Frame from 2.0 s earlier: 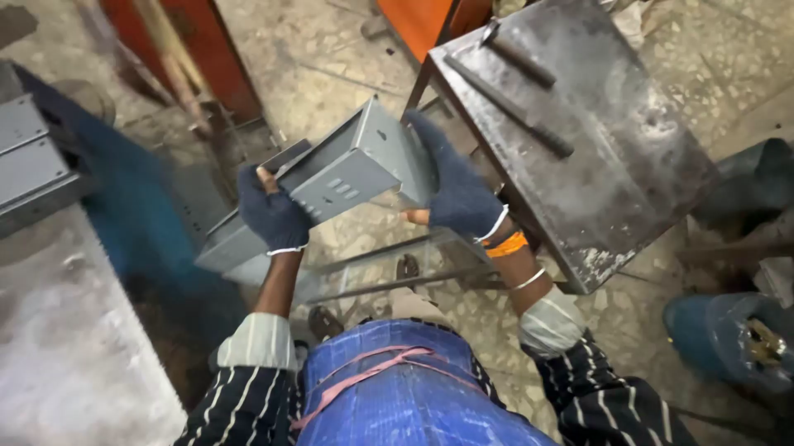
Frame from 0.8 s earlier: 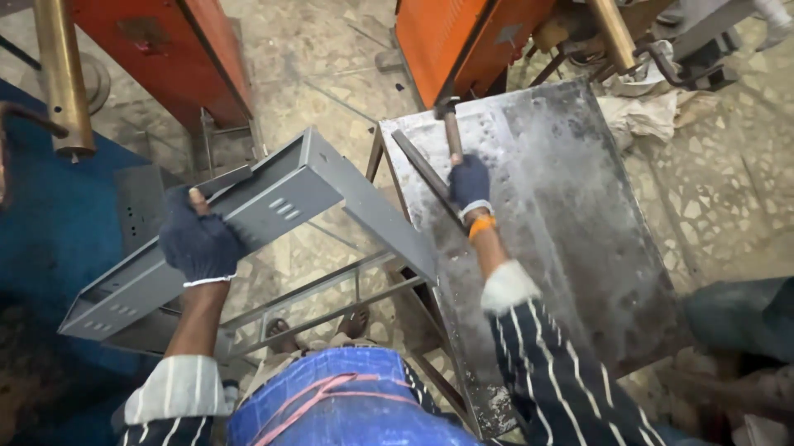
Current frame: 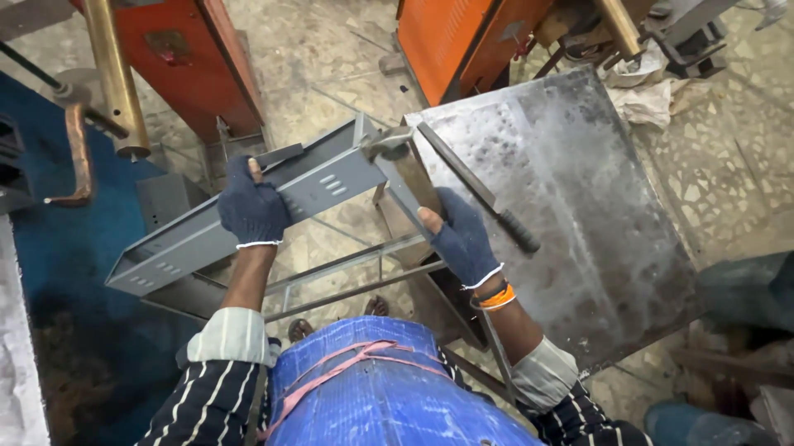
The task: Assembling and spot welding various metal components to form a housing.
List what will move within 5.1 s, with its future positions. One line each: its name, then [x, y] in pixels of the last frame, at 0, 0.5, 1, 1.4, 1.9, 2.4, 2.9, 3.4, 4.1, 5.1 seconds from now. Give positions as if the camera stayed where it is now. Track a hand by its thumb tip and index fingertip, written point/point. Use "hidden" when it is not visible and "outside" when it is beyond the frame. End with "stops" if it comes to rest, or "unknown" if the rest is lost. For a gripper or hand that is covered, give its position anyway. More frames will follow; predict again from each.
grey sheet-metal housing frame: [298, 229] [303, 234] [293, 236] [262, 241] [231, 256] [211, 260] [198, 306] [157, 371] [97, 340] [97, 273]
hammer: [412, 177] [483, 130] [481, 136] stops
small flat metal strip: [279, 155] [282, 162] [308, 166] [301, 176] [247, 193] outside [52, 252] [150, 245] [28, 236] [16, 144]
left hand: [251, 160]/[254, 165] [255, 166]/[256, 170] [286, 170]/[281, 169] [276, 182]/[272, 178] [228, 201]/[221, 197] [45, 272]/[17, 248] [23, 278]/[30, 285] [120, 258]/[141, 268] outside/[26, 261] outside/[22, 171]
right hand: [428, 207]/[439, 191] [474, 144]/[485, 128] [346, 189]/[334, 165] [301, 215]/[304, 210] [296, 235]/[310, 210] [259, 265]/[275, 239] [285, 267]/[299, 248] [257, 315]/[259, 291] [140, 310]/[131, 232] [108, 229]/[110, 144]

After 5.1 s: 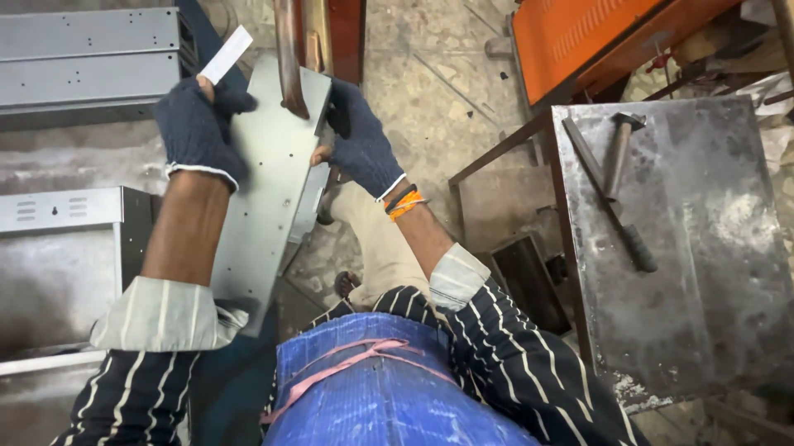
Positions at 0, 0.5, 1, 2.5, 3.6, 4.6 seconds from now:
grey sheet-metal housing frame: [267, 198] [256, 220] [258, 217] [267, 209] [258, 220] [258, 219]
small flat metal strip: [226, 56] [276, 155] [364, 111] [318, 117] [323, 129] hidden
left hand: [198, 74]/[220, 83] [240, 135]/[252, 140] [270, 141]/[253, 88] [264, 121]/[259, 94] [265, 130]/[262, 116] [264, 134]/[262, 112]
right hand: [305, 160]/[322, 78] [312, 185]/[324, 149] [379, 127]/[375, 113] [324, 91]/[307, 76] [328, 107]/[320, 94] [289, 152]/[321, 104]

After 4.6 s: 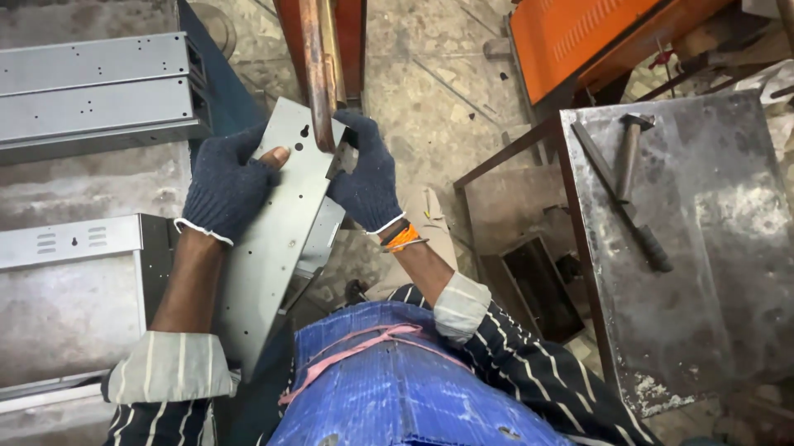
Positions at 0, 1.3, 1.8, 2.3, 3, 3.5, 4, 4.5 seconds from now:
grey sheet-metal housing frame: [279, 233] [230, 224] [221, 225] [244, 265] [321, 287] [440, 306] [513, 305] [775, 439]
small flat metal strip: hidden hidden hidden [362, 210] [429, 172] [526, 203] [594, 179] [540, 133]
left hand: [284, 149]/[281, 128] [278, 127]/[260, 121] [277, 132]/[260, 131] [259, 141]/[255, 167] [365, 184]/[340, 143] [524, 219]/[499, 229] [583, 199]/[553, 210] [534, 147]/[524, 162]
right hand: [308, 166]/[339, 118] [317, 210]/[339, 140] [338, 206]/[335, 149] [354, 211]/[356, 173] [448, 178]/[450, 168] [561, 264]/[560, 234] [529, 353]/[542, 344] [702, 356]/[743, 360]

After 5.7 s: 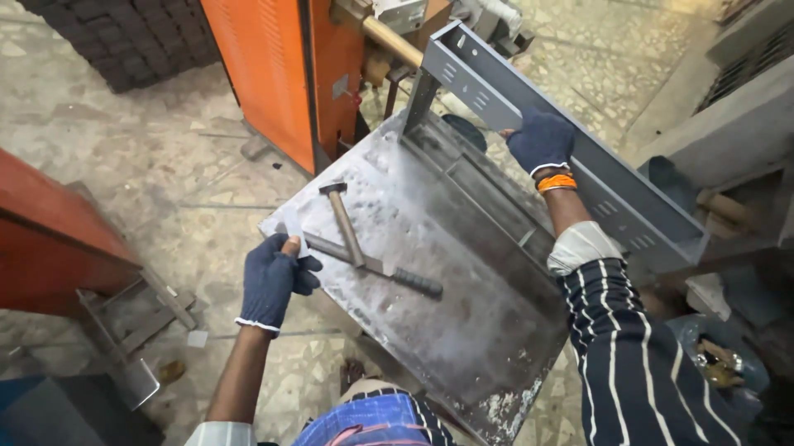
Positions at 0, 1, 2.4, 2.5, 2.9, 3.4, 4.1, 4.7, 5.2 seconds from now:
grey sheet-metal housing frame: [527, 173] [481, 142] stops
small flat metal strip: [293, 229] [285, 251] outside outside outside outside outside outside outside
left hand: [294, 237]/[305, 248] [310, 257]/[302, 263] outside outside outside outside outside outside outside
right hand: [501, 131]/[526, 121] [419, 142]/[428, 122] outside outside outside [146, 432]/[133, 418] outside/[138, 443] outside outside

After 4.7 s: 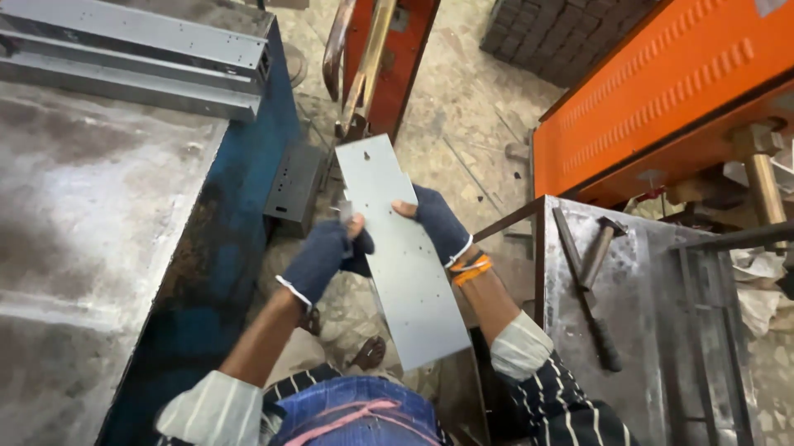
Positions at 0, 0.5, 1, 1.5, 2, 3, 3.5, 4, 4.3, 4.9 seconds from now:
grey sheet-metal housing frame: [397, 251] [382, 224] [361, 183] [351, 178] [349, 176] [352, 176] [356, 173] [353, 170] [356, 171] [362, 170]
small flat metal strip: [346, 214] [332, 181] [323, 141] [318, 126] [305, 98] [316, 92] [318, 89] stops
left hand: [361, 217]/[364, 250] [347, 186]/[364, 215] [336, 143]/[352, 172] [323, 131]/[336, 153] [296, 99]/[297, 102] [333, 101]/[342, 83] [344, 105]/[346, 84] [337, 91]/[340, 65] [337, 78]/[347, 81] [330, 85]/[328, 47]
right hand: [395, 203]/[380, 196] [389, 171]/[374, 164] [369, 139]/[385, 129] [330, 163]/[380, 111] [339, 180]/[373, 109] [333, 155]/[373, 94] stops

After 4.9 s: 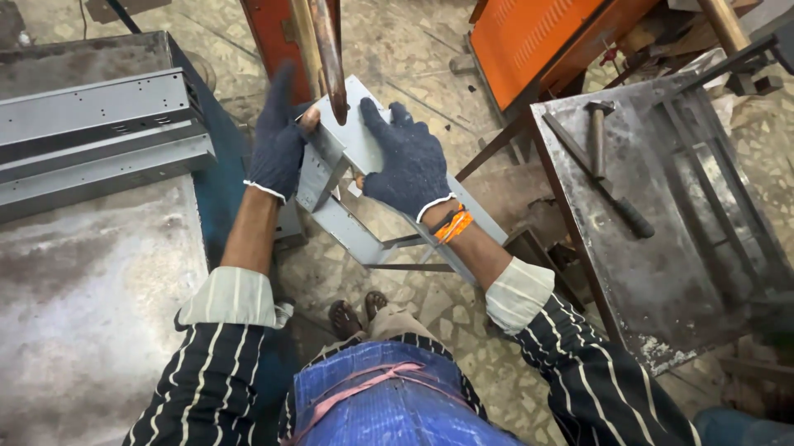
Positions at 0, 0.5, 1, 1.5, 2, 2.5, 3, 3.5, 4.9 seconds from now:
grey sheet-metal housing frame: [391, 186] [397, 197] [397, 195] [397, 195] [397, 194] [401, 199] stops
small flat metal strip: [301, 115] [298, 123] [290, 123] [295, 132] [297, 133] [302, 135] [302, 136] [304, 131] [313, 134]
left hand: [319, 112]/[291, 68] [315, 118]/[321, 108] [305, 118]/[310, 108] [307, 125]/[305, 114] [311, 125]/[314, 113] [314, 125]/[321, 113] [313, 127]/[324, 115] [316, 123]/[323, 111] [359, 143]/[324, 123]
right hand: [361, 183]/[366, 102] [361, 187]/[366, 104] [361, 191]/[356, 111] [360, 189]/[350, 117] [367, 188]/[352, 114] [368, 193]/[354, 118] [371, 190]/[356, 119] stops

